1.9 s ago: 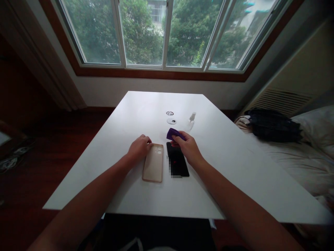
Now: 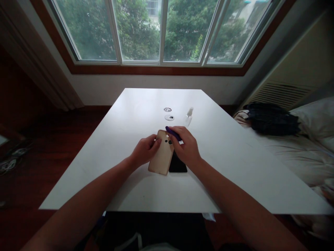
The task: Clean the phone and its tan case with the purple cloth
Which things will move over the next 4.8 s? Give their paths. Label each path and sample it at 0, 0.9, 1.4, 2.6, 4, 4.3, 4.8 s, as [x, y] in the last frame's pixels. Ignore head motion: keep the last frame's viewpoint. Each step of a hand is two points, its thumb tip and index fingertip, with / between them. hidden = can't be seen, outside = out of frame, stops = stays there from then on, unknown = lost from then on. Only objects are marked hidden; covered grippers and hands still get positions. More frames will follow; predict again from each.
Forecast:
purple cloth: [174, 133] [175, 133] [170, 145] [170, 141] [169, 141] [165, 145] [164, 146]
tan phone case: [162, 153] [159, 144] [162, 141] [159, 138] stops
left hand: [161, 140]/[160, 144] [156, 141]/[153, 141] [161, 147]/[168, 134] [160, 143]/[162, 131] [159, 144]/[164, 132] [159, 145]/[163, 134] [158, 145]/[163, 135]
right hand: [171, 135]/[167, 128] [174, 135]/[171, 125] [167, 148]/[162, 135] [168, 142]/[164, 131] [167, 144]/[162, 132] [164, 146]/[158, 136] [163, 147]/[157, 136]

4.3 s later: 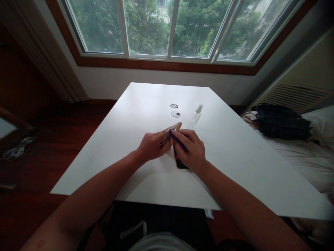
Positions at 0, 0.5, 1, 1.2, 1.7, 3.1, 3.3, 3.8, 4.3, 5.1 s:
purple cloth: [177, 140] [176, 141] [177, 140] [182, 134] [184, 130] [172, 146] [180, 136] [173, 146] [181, 137] [171, 147]
tan phone case: [169, 134] [169, 134] [169, 134] [169, 133] [172, 137] hidden [166, 149] [165, 143] [166, 150] [164, 142]
left hand: [169, 140]/[174, 129] [168, 140]/[174, 131] [169, 140]/[175, 129] [169, 139]/[172, 131] [178, 153]/[177, 122] unknown
right hand: [176, 142]/[172, 130] [174, 143]/[171, 131] [176, 142]/[173, 129] [180, 136]/[177, 124] [180, 134]/[180, 121] [169, 146]/[164, 138] [175, 138]/[173, 130] [168, 148]/[165, 141] [175, 138]/[174, 132] [168, 148]/[164, 141]

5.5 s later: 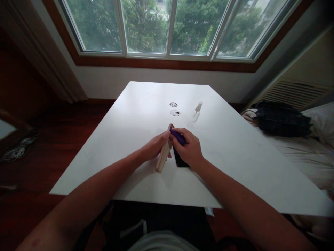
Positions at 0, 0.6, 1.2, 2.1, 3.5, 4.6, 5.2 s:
purple cloth: [178, 136] [168, 151] [174, 143] [179, 136] [179, 135] [179, 137] [182, 132]
tan phone case: [165, 149] [161, 140] [165, 145] [165, 148] [166, 149] [165, 148] [165, 145]
left hand: [170, 130]/[174, 143] [159, 120]/[170, 133] [167, 126]/[173, 141] [170, 129]/[174, 145] [171, 130]/[175, 144] [170, 129]/[175, 144] [167, 126]/[176, 138]
right hand: [172, 137]/[171, 131] [164, 153]/[160, 146] [168, 144]/[166, 137] [174, 136]/[172, 130] [173, 137]/[172, 131] [173, 138]/[172, 131] [177, 133]/[175, 126]

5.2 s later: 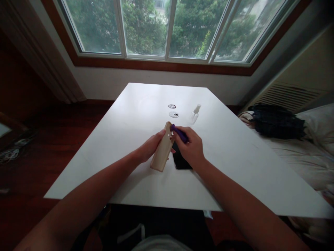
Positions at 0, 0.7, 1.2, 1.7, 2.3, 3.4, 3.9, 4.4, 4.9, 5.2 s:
purple cloth: [180, 134] [179, 135] [176, 135] [174, 140] [167, 151] [179, 135] [165, 152] [179, 135] [162, 158] [171, 144]
tan phone case: [163, 147] [164, 150] [163, 145] [162, 143] [160, 140] [162, 142] [159, 140] [160, 145] [158, 140] [160, 143]
right hand: [175, 135]/[174, 128] [175, 136]/[173, 130] [171, 136]/[170, 131] [169, 143]/[166, 135] [162, 153]/[158, 146] [174, 136]/[173, 130] [163, 154]/[156, 146] [175, 137]/[171, 127] [160, 161]/[151, 152] [167, 145]/[163, 136]

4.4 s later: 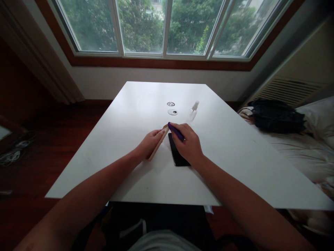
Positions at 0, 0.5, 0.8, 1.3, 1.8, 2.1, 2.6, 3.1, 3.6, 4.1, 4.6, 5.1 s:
purple cloth: [176, 132] [160, 155] [169, 141] [172, 136] [173, 135] [172, 135] [171, 137] [171, 137] [168, 142] [166, 145] [176, 131] [175, 135]
tan phone case: [158, 142] [157, 137] [158, 140] [158, 139] [160, 139] [160, 138] [156, 133] [158, 133] [162, 138] [163, 141] [165, 144] [165, 145]
left hand: [165, 130]/[167, 135] [162, 129]/[161, 134] [165, 129]/[165, 132] [161, 127]/[160, 128] [159, 126]/[158, 128] [157, 125]/[157, 128] [151, 120]/[156, 123] [154, 122]/[162, 127] [160, 126]/[161, 133] unknown
right hand: [173, 134]/[168, 124] [158, 158]/[149, 150] [165, 142]/[160, 134] [168, 136]/[164, 127] [168, 135]/[165, 128] [168, 136]/[165, 130] [167, 139]/[163, 132] [167, 138]/[163, 131] [164, 144]/[158, 134] [163, 148]/[156, 138] [172, 133]/[173, 125] [169, 137]/[167, 128]

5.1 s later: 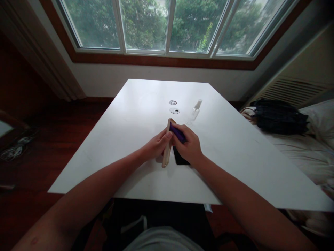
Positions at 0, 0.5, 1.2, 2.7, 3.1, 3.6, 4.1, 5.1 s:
purple cloth: [178, 133] [178, 133] [177, 137] [176, 137] [170, 144] [175, 138] [172, 142] [172, 142]
tan phone case: [168, 143] [168, 142] [167, 141] [165, 138] [160, 132] [166, 139] [164, 136] [162, 137]
left hand: [172, 133]/[177, 134] [171, 132]/[176, 134] [170, 131]/[173, 134] [167, 131]/[170, 125] [159, 120]/[165, 128] [167, 128]/[169, 134] [164, 125]/[168, 133] [163, 125]/[166, 131]
right hand: [172, 135]/[171, 126] [172, 135]/[171, 126] [171, 138]/[169, 130] [170, 137]/[168, 131] [167, 147]/[162, 138] [171, 139]/[166, 130] [167, 144]/[163, 135] [167, 144]/[163, 136]

